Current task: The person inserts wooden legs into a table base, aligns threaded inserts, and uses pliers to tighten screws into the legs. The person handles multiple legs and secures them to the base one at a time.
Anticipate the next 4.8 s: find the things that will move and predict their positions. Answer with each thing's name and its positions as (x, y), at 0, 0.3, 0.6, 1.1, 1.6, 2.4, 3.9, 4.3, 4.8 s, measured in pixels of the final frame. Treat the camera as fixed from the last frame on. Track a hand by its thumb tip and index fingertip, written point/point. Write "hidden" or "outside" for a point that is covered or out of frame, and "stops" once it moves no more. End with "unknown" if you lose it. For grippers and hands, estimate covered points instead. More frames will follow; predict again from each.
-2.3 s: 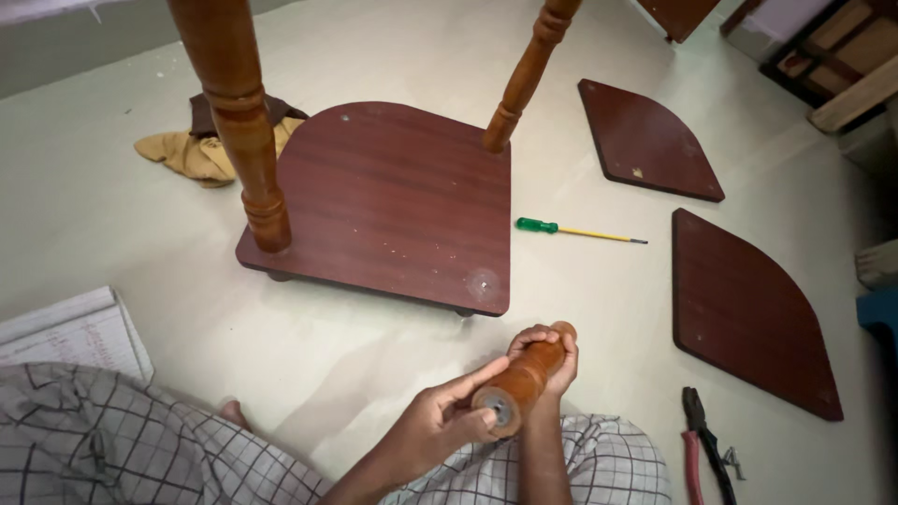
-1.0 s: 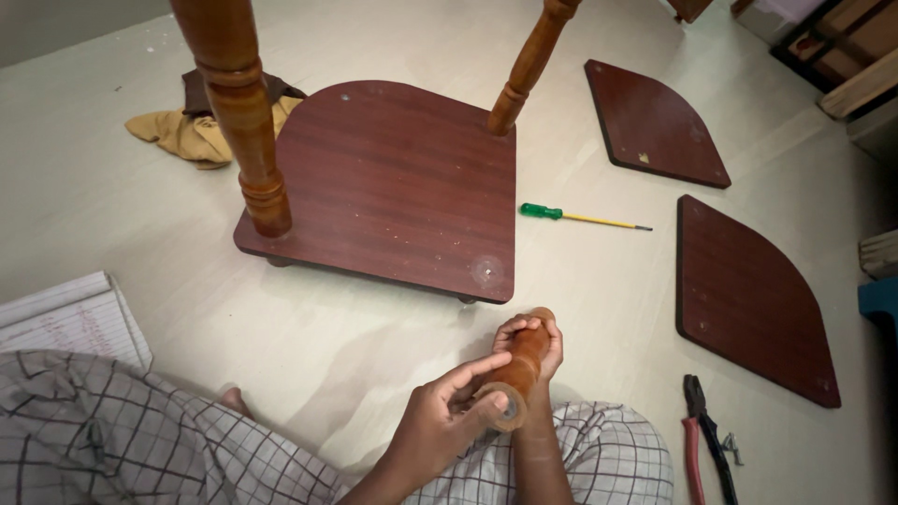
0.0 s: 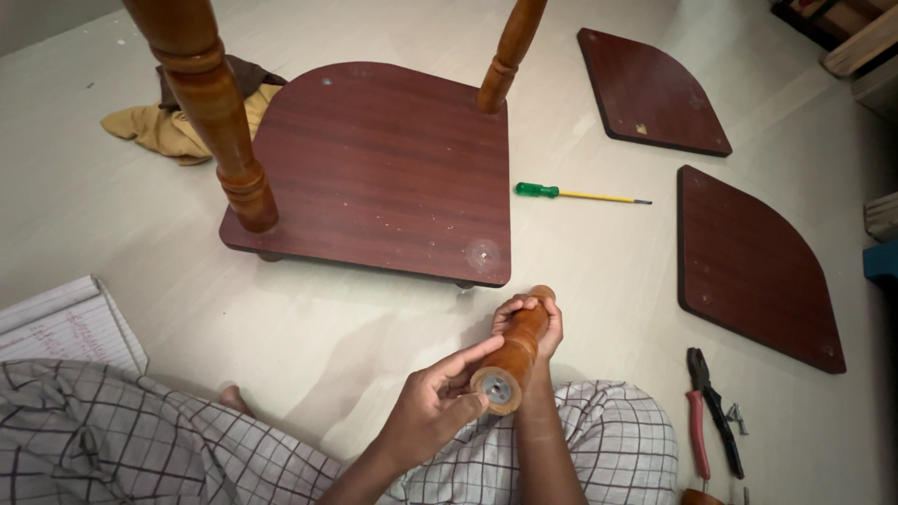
turned wooden leg: (518, 346) (518, 345) (516, 344) (513, 342) (561, 313) (397, 367) (604, 182) (551, 166) (558, 173)
left hand: (488, 392)/(494, 340) (488, 393)/(494, 340) (486, 379)/(491, 343) (506, 397)/(491, 338) (423, 337)/(457, 353) (419, 340)/(441, 357) (454, 311)/(457, 273) (453, 316)/(459, 274) (495, 270)/(489, 238)
right hand: (546, 297)/(537, 298) (547, 296)/(537, 299) (548, 296)/(537, 296) (546, 296)/(536, 298) (570, 297)/(587, 279) (457, 428)/(481, 355) (522, 212)/(547, 206) (492, 217)/(524, 193) (494, 225)/(527, 201)

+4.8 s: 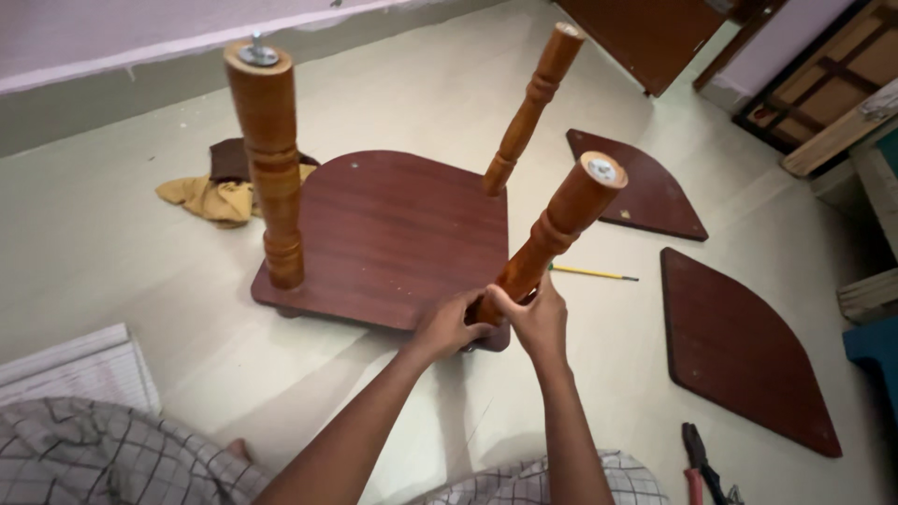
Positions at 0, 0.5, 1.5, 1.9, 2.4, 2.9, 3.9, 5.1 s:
turned wooden leg: (546, 245) (557, 251) (557, 250) (541, 235) (556, 241) (577, 245) (636, 269) (556, 290)
left hand: (491, 330)/(487, 301) (498, 330)/(482, 291) (498, 341)/(488, 302) (498, 325)/(472, 298) (482, 320)/(474, 274) (395, 287)/(450, 283) (467, 372)/(442, 340) (480, 341)/(486, 333)
right hand: (490, 289)/(519, 268) (500, 291)/(531, 261) (595, 192)/(616, 186) (536, 201)/(565, 173) (504, 264)/(527, 250) (498, 275)/(517, 267) (540, 301)/(550, 290) (512, 325)/(511, 327)

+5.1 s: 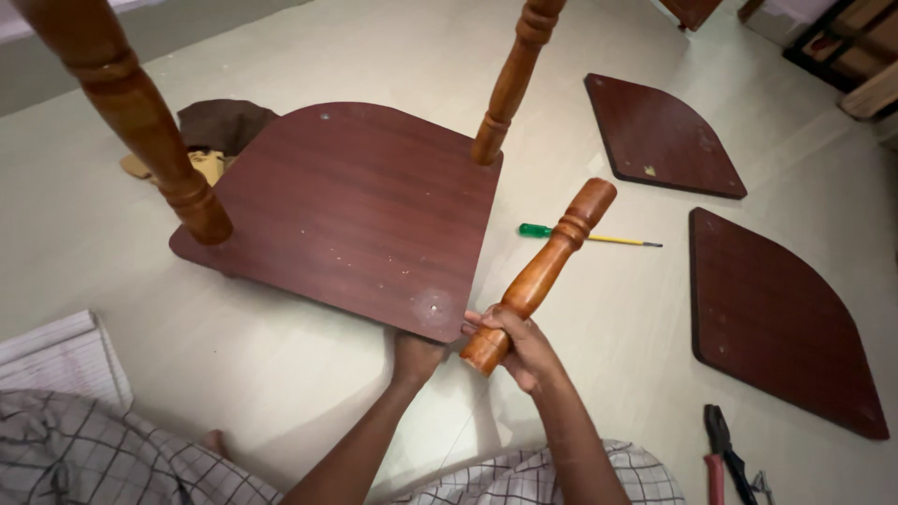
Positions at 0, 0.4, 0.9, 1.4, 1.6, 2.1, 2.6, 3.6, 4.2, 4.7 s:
turned wooden leg: (540, 275) (585, 273) (532, 230) (497, 237) (505, 231) (500, 241) (511, 231) (494, 243) (488, 246) (504, 226)
dark red table base with two attached legs: (358, 216) (341, 223) (334, 229) (325, 234) (327, 236) (331, 240) (322, 237) (306, 241) (318, 238) (327, 230)
left hand: (454, 332)/(462, 323) (445, 338)/(417, 312) (440, 343)/(431, 328) (443, 344)/(432, 330) (444, 345)/(433, 338) (444, 347)/(430, 326) (447, 346)/(431, 325) (441, 356)/(436, 328) (449, 351)/(436, 320) (451, 351)/(436, 314)
right hand: (488, 316)/(488, 317) (501, 289)/(502, 283) (430, 297)/(446, 277) (411, 319)/(422, 293) (414, 312)/(425, 288) (410, 328)/(416, 299) (432, 334)/(420, 305) (400, 323)/(419, 301) (424, 278)/(438, 255) (446, 284)/(451, 257)

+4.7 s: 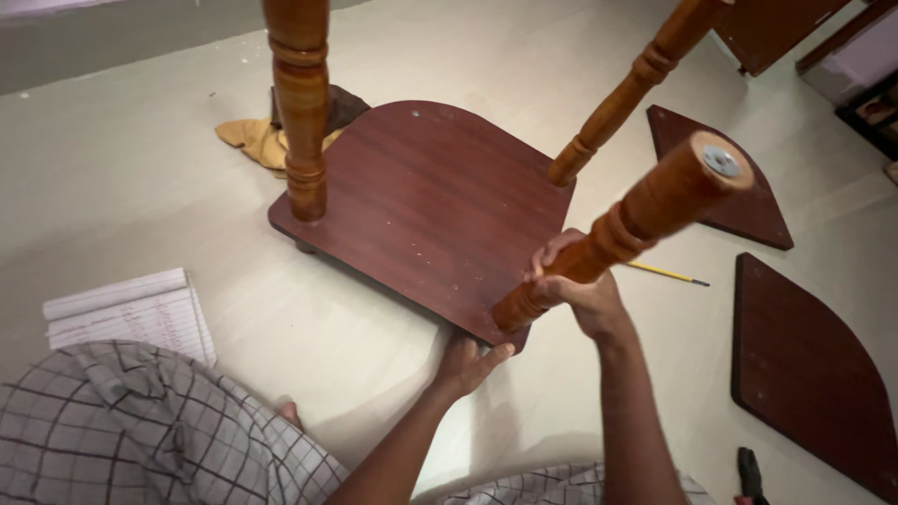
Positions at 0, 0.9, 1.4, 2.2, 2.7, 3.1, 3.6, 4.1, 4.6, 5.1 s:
turned wooden leg: (612, 238) (559, 252) (624, 267) (613, 245) (589, 251) (705, 340) (647, 354) (644, 340) (640, 340) (627, 334)
left hand: (509, 351)/(495, 315) (502, 351)/(497, 331) (507, 349)/(497, 326) (509, 347)/(494, 325) (512, 352)/(502, 330) (495, 348)/(480, 329) (492, 344)/(480, 339) (491, 345)/(477, 338) (491, 347)/(476, 336) (498, 345)/(484, 330)
right hand: (543, 284)/(551, 259) (511, 265)/(533, 259) (542, 279)/(567, 263) (536, 269)/(557, 251) (498, 301)/(510, 283) (574, 327)/(589, 311) (625, 325)/(622, 318) (642, 336)/(634, 320) (637, 334)/(630, 317) (614, 322)/(603, 310)

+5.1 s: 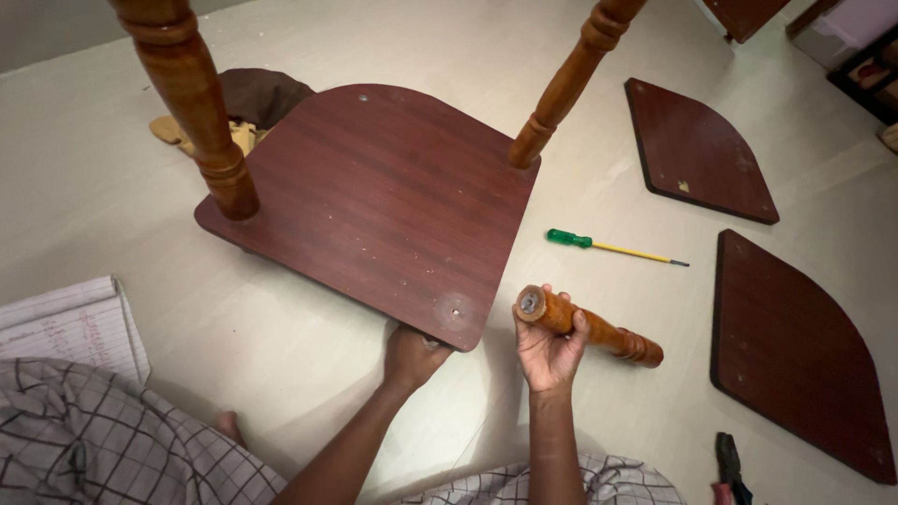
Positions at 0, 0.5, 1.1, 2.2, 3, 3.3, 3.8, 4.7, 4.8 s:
turned wooden leg: (591, 327) (584, 325) (619, 323) (626, 330) (511, 343) (480, 374) (557, 331) (583, 260) (601, 256)
dark red table base with two attached legs: (383, 208) (384, 206) (390, 199) (402, 211) (402, 211) (402, 211) (402, 211) (403, 220) (404, 222)
left hand: (457, 342)/(444, 326) (456, 341)/(444, 327) (437, 339)/(416, 297) (408, 329)/(409, 323) (448, 407)/(444, 323) (455, 406)/(440, 339) (418, 333)/(439, 348) (478, 346)/(461, 324) (478, 350)/(463, 331)
right hand: (577, 314)/(566, 301) (559, 305)/(546, 296) (553, 315)/(562, 310) (569, 353)/(581, 346) (481, 385)/(513, 367) (475, 391)/(495, 360) (645, 370)/(801, 376) (500, 296)/(519, 275) (504, 283)/(522, 274)

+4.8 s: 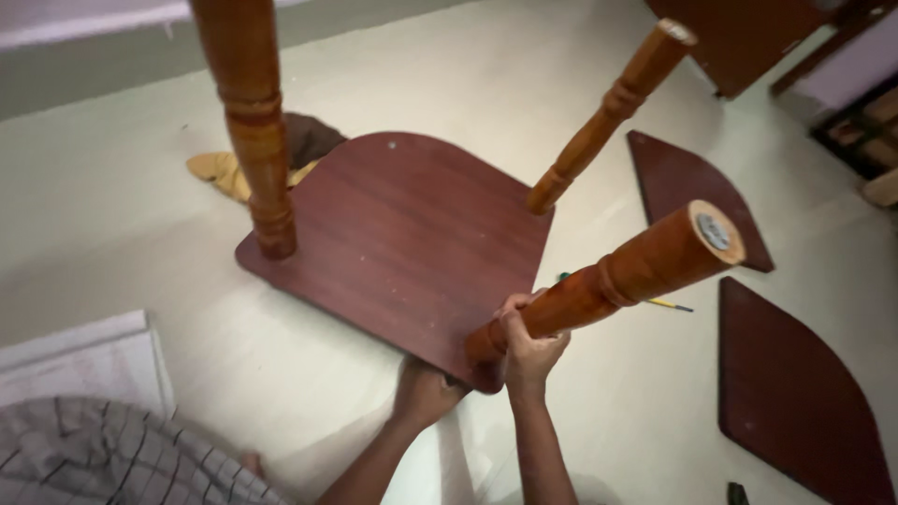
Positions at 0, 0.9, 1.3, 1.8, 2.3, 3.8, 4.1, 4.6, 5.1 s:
turned wooden leg: (598, 290) (563, 358) (604, 283) (609, 289) (633, 297) (575, 312) (559, 320) (554, 327) (567, 301)
left hand: (476, 380)/(462, 361) (467, 383)/(461, 355) (473, 379)/(463, 355) (472, 382)/(465, 355) (480, 409)/(482, 365) (457, 350)/(459, 337) (451, 346)/(452, 337) stops
right hand: (505, 314)/(523, 306) (496, 395)/(485, 359) (509, 347)/(517, 320) (513, 343)/(519, 319) (519, 346)/(530, 318) (647, 226)/(694, 210) (643, 266)/(636, 203) (645, 301)/(590, 253) (470, 355)/(535, 319)

